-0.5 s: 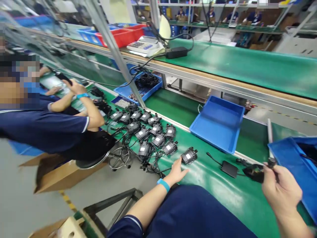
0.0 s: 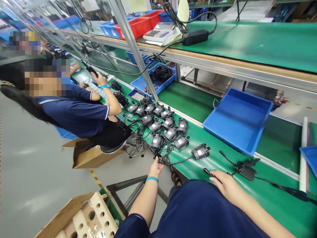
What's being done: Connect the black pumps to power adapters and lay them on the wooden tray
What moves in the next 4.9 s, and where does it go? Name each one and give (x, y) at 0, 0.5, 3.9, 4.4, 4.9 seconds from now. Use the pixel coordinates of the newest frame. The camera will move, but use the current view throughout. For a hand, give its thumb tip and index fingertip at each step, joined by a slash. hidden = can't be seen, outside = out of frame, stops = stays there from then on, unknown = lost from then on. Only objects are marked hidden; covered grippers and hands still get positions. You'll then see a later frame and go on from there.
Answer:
black pump: (201, 152) (203, 153) hidden hidden (207, 156)
left hand: (157, 156)/(160, 158) (182, 169)/(185, 169) unknown
right hand: (211, 179)/(208, 174) (221, 183)/(216, 182) unknown

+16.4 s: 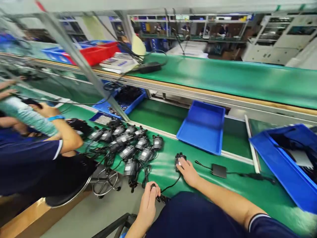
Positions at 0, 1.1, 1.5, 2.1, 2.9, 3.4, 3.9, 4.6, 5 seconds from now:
black pump: (180, 162) (200, 164) (201, 165) (202, 165) hidden hidden (197, 164) (195, 171) (194, 174)
left hand: (154, 187)/(158, 189) (215, 208)/(216, 198) (219, 213)/(221, 209) (226, 210)/(224, 206) unknown
right hand: (184, 172)/(177, 166) (232, 207)/(226, 208) (234, 214)/(230, 217) (233, 212)/(230, 213) (212, 202)/(215, 207) unknown

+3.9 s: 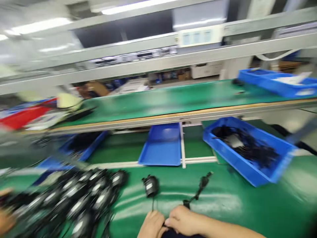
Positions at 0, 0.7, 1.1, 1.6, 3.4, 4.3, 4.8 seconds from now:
black pump: (151, 186) (142, 196) (135, 202) (116, 222) hidden hidden hidden
left hand: (167, 222)/(163, 228) (168, 230)/(160, 236) (156, 220)/(155, 222) outside/(143, 226) unknown
right hand: (167, 228)/(174, 231) (161, 227)/(174, 236) (152, 219)/(164, 227) (113, 203)/(115, 210) unknown

